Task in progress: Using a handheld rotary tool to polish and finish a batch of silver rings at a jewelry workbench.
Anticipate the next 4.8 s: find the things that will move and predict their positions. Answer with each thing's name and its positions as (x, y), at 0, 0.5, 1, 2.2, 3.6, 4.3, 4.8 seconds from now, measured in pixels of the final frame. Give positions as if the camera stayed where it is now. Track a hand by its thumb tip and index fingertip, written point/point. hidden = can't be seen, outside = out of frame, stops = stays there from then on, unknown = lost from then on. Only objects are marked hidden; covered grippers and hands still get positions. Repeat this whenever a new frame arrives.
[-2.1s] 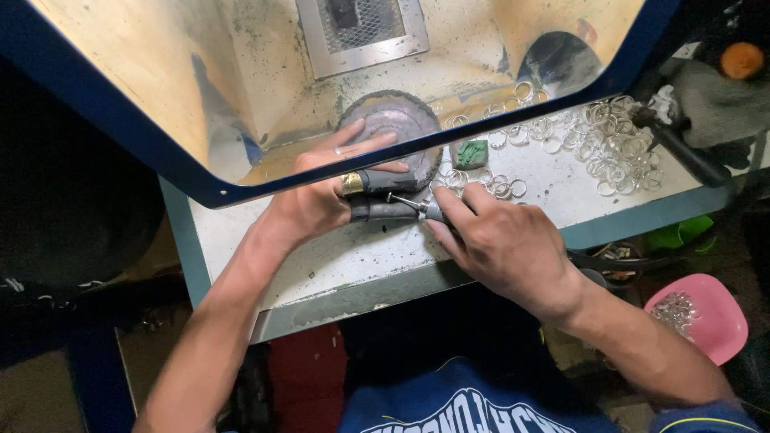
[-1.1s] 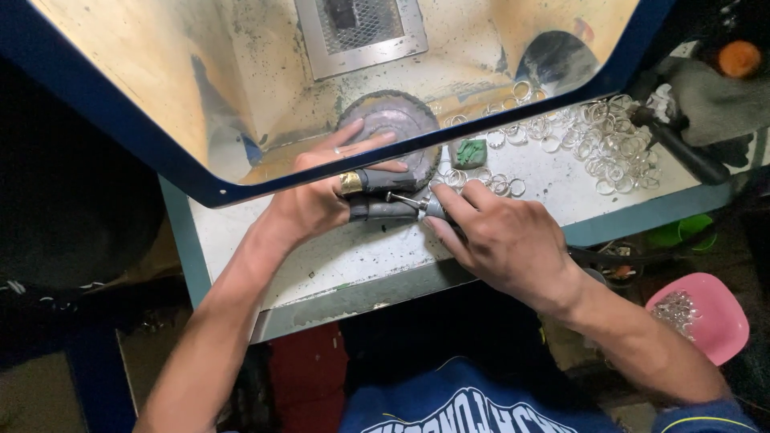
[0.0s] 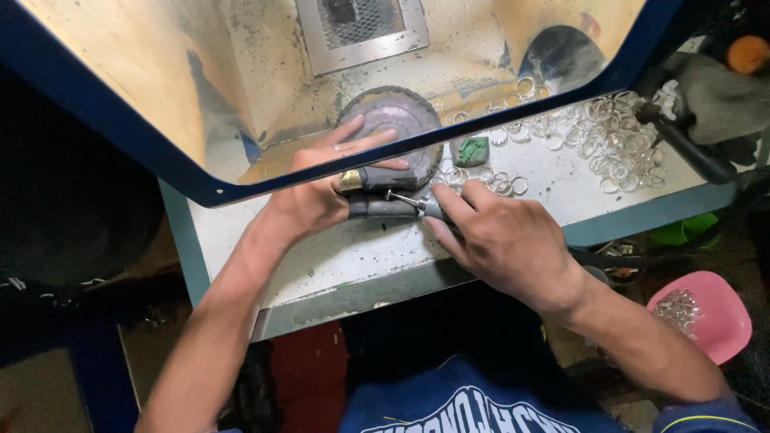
left hand: (397, 191)/(404, 158) (397, 198)/(405, 156) (400, 202)/(404, 162) (397, 199)/(399, 176) (388, 183)/(404, 145) (362, 183)/(406, 138) (393, 186)/(400, 158)

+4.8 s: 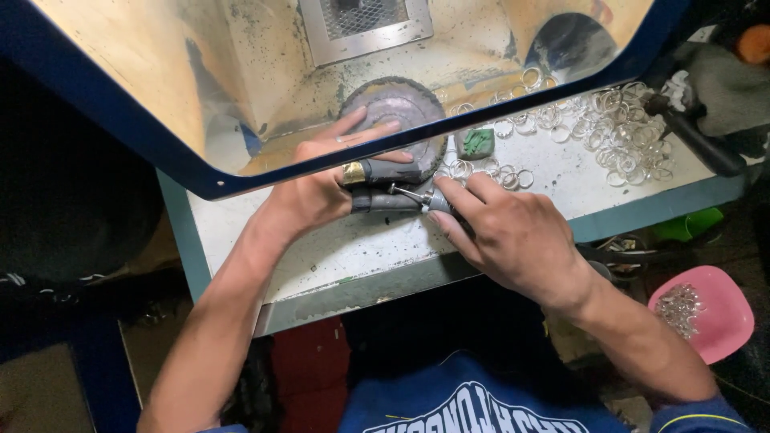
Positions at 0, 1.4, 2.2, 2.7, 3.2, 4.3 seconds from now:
handheld rotary tool: (442, 202) (475, 192) (474, 201) (479, 200) (440, 185) (419, 165)
silver ring: (392, 189) (393, 195) hidden hidden (239, 227) (239, 227)
left hand: (397, 180)/(405, 151) (400, 186)/(401, 180) (293, 244)/(276, 206) (280, 254)/(262, 229) (283, 276)/(217, 231) (385, 190)/(388, 184)
right hand: (438, 217)/(439, 185) (461, 205)/(464, 166) (475, 220)/(470, 182) (476, 217)/(474, 180) (442, 193)/(445, 176) (407, 188)/(410, 161)

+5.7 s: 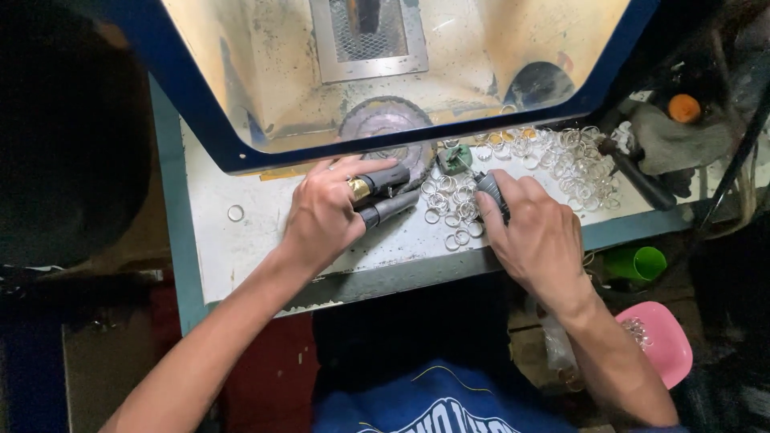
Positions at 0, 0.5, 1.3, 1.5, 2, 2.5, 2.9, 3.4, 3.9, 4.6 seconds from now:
handheld rotary tool: (490, 191) (488, 192) (431, 206) stops
left hand: (341, 204)/(354, 222) (337, 203)/(345, 222) (339, 190)/(358, 203) (337, 192)/(359, 203) (337, 193)/(353, 204) (357, 187)/(370, 199) (382, 199)/(377, 197) (387, 199)/(372, 200) (355, 187)/(368, 201) (387, 198)/(379, 196)
right hand: (479, 196)/(493, 178) (477, 196)/(492, 178) (433, 218)/(421, 177) (432, 219)/(420, 177) (429, 219)/(421, 177) (428, 219)/(418, 176) (427, 219)/(420, 177) (431, 212)/(420, 174) stops

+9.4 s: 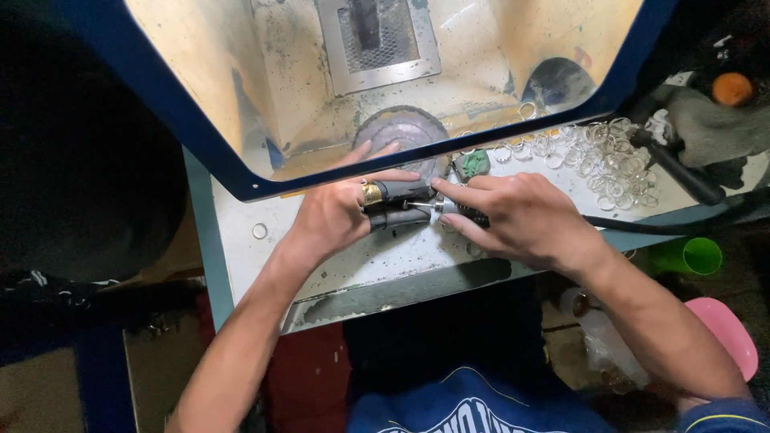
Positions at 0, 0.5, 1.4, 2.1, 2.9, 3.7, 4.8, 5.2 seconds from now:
handheld rotary tool: (452, 208) (450, 209) (492, 200) (457, 204) (407, 180) (451, 201) (506, 194) (504, 195)
silver ring: (404, 204) (405, 205) (349, 219) (269, 242) stops
left hand: (413, 213)/(400, 205) (416, 218)/(403, 202) (337, 234)/(343, 216) (259, 257)/(261, 208) (380, 243)/(364, 231) (367, 214)/(384, 219) (375, 215)/(389, 218) (363, 219)/(386, 224)
right hand: (448, 218)/(434, 187) (445, 224)/(435, 186) (484, 221)/(469, 173) (465, 220)/(449, 181) (409, 197)/(402, 170) (429, 220)/(448, 184) (496, 203)/(504, 175) (496, 204)/(503, 174)

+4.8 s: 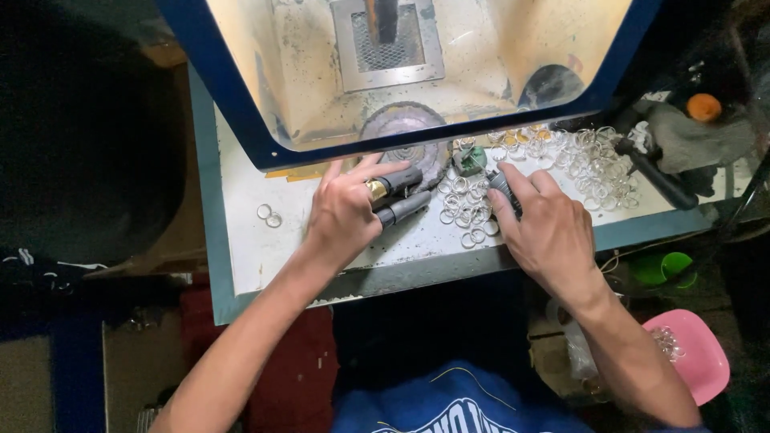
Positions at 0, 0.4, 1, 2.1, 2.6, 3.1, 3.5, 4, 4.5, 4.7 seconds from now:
handheld rotary tool: (502, 186) (500, 187) (496, 186) (446, 201) stops
left hand: (378, 201)/(391, 204) (365, 204)/(387, 210) (368, 202)/(385, 210) (363, 186)/(374, 204) stops
right hand: (493, 193)/(500, 170) (493, 194)/(499, 169) (489, 194)/(496, 170) (447, 216)/(437, 179) (447, 215)/(436, 181) stops

